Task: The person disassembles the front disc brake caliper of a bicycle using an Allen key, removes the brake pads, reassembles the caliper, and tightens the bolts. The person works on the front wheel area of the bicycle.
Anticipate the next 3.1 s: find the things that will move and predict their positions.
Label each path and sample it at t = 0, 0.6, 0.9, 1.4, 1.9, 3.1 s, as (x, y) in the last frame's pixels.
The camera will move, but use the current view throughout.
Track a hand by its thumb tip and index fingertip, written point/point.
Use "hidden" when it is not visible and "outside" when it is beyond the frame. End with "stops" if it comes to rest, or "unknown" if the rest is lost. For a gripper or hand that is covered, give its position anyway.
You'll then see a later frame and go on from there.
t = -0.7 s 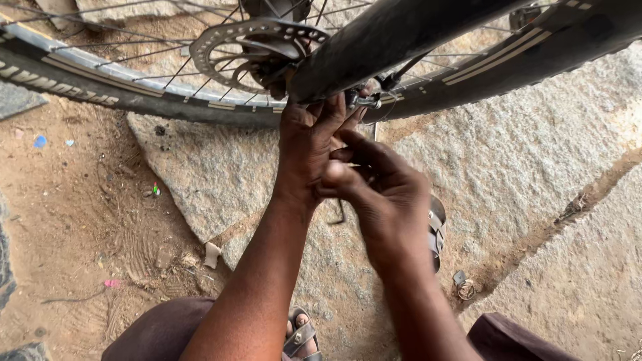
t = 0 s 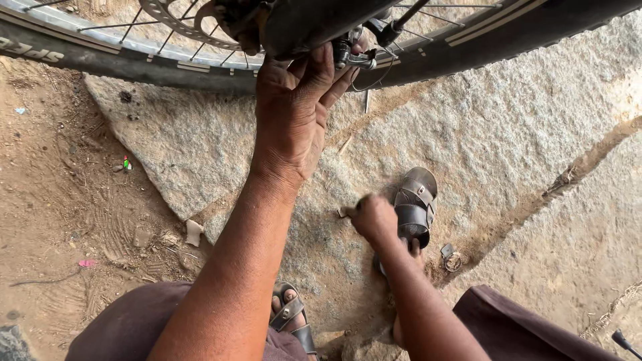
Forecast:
L-shaped metal Allen key: hidden hidden hidden (294, 250) hidden (358, 102)
left hand: (331, 62)/(330, 45) (335, 63)/(324, 42) (335, 58)/(330, 48) (334, 64)/(329, 52) (338, 65)/(332, 61) (335, 60)/(335, 47)
right hand: (344, 206)/(357, 216) (336, 194)/(333, 197) (352, 168)/(342, 160) (328, 191)/(328, 174) (287, 262)/(290, 250) (362, 132)/(374, 134)

